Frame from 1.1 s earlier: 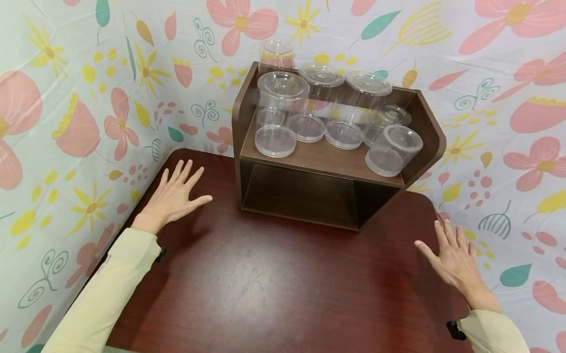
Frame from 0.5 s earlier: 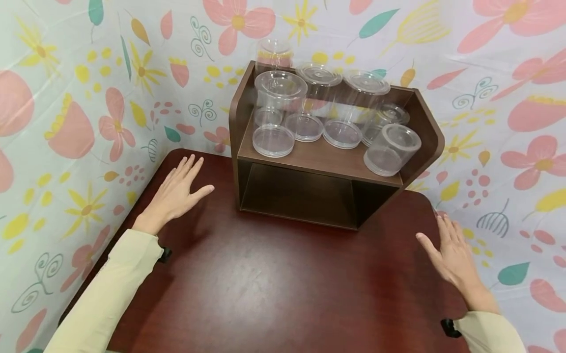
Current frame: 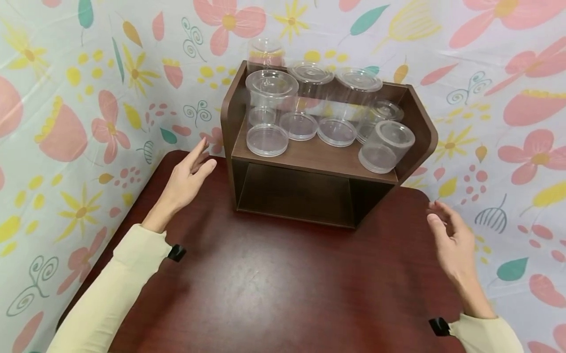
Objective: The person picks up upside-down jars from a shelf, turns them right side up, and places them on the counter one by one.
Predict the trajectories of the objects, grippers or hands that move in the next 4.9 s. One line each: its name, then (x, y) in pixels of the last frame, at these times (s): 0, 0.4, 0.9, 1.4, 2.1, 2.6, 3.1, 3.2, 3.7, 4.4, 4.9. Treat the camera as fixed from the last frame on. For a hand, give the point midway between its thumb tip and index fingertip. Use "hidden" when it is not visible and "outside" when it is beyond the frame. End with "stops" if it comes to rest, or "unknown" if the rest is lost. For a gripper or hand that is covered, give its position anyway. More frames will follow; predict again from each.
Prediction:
left hand: (220, 149) (238, 140) (244, 137) (247, 141) stops
right hand: (441, 208) (441, 198) (423, 174) (415, 158) (406, 146) (402, 140) (400, 131) (399, 129) (395, 127) (396, 128) (415, 133)

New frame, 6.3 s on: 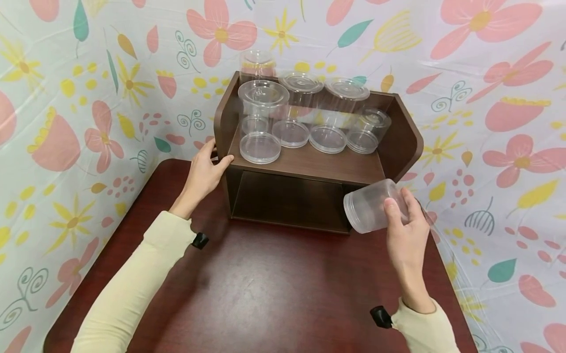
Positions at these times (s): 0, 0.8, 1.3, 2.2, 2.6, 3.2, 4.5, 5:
small frosted plastic jar: (373, 206) (337, 226) (323, 231) (312, 236) (306, 238) (301, 238) (287, 223) (289, 210)
left hand: (238, 148) (237, 148) (230, 158) (278, 221) (294, 239) (301, 241) (289, 217) (294, 204)
right hand: (405, 193) (363, 214) (349, 220) (336, 225) (330, 227) (324, 227) (407, 186) (398, 176)

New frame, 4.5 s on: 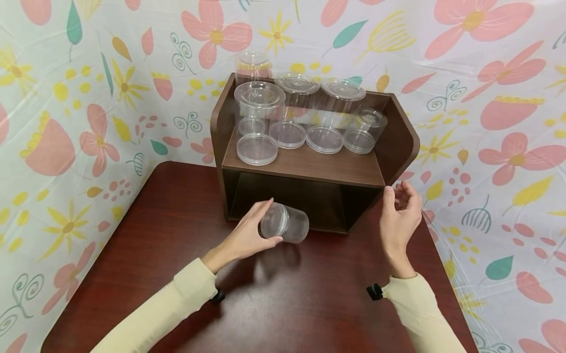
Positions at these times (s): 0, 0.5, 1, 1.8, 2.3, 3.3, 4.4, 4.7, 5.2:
small frosted plastic jar: (285, 224) (287, 211) (288, 217) (292, 233) (294, 237) stops
left hand: (287, 218) (292, 204) (298, 211) (304, 226) (307, 232) (308, 234) (286, 179) (267, 150) (251, 99)
right hand: (404, 185) (395, 175) stops

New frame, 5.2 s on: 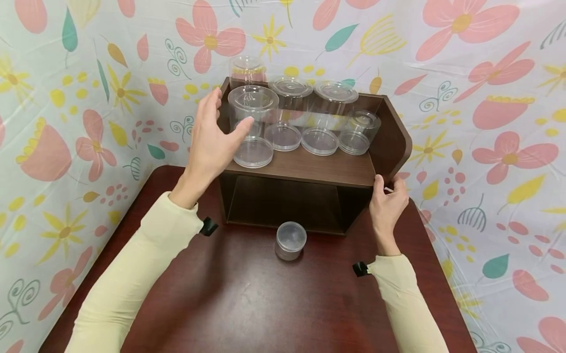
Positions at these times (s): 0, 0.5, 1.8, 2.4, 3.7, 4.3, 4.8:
large clear plastic jar: (253, 126) (253, 126) (254, 125) (256, 135) (244, 181) (257, 203) (274, 216)
left hand: (245, 103) (255, 89) (263, 94) (260, 102) (231, 153) (242, 177) (257, 193)
right hand: (390, 179) (390, 179) (391, 179) (390, 178) (390, 182) (387, 201) (350, 231)

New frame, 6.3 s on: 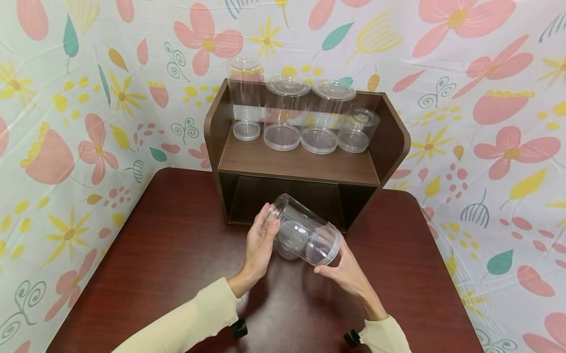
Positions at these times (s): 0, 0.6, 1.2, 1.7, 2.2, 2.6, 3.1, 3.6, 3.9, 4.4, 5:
large clear plastic jar: (303, 230) (312, 232) (322, 230) (338, 224) (354, 217) (366, 212) (362, 215) (344, 226) (335, 231) (328, 234) (323, 235)
left hand: (282, 213) (287, 216) (265, 202) (241, 186) (217, 169) (218, 158) (226, 152) stops
right hand: (329, 247) (336, 244) (351, 236) (372, 228) (394, 216) (403, 209) (389, 210) (365, 218) (355, 222) (346, 226) (338, 228)

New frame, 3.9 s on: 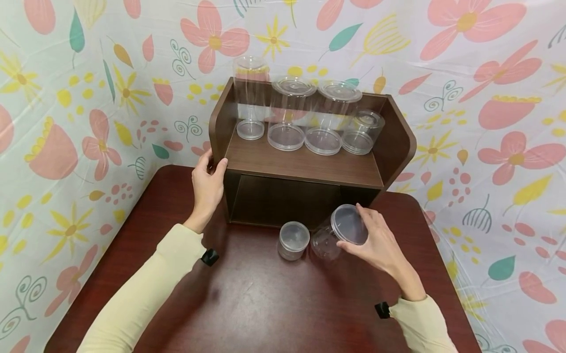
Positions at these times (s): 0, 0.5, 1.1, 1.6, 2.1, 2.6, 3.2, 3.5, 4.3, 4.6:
large clear plastic jar: (339, 232) (331, 236) (326, 237) stops
right hand: (358, 224) (349, 228) (341, 229) (340, 230) (345, 223) (375, 182) (386, 120) (375, 98) (341, 96) (340, 94)

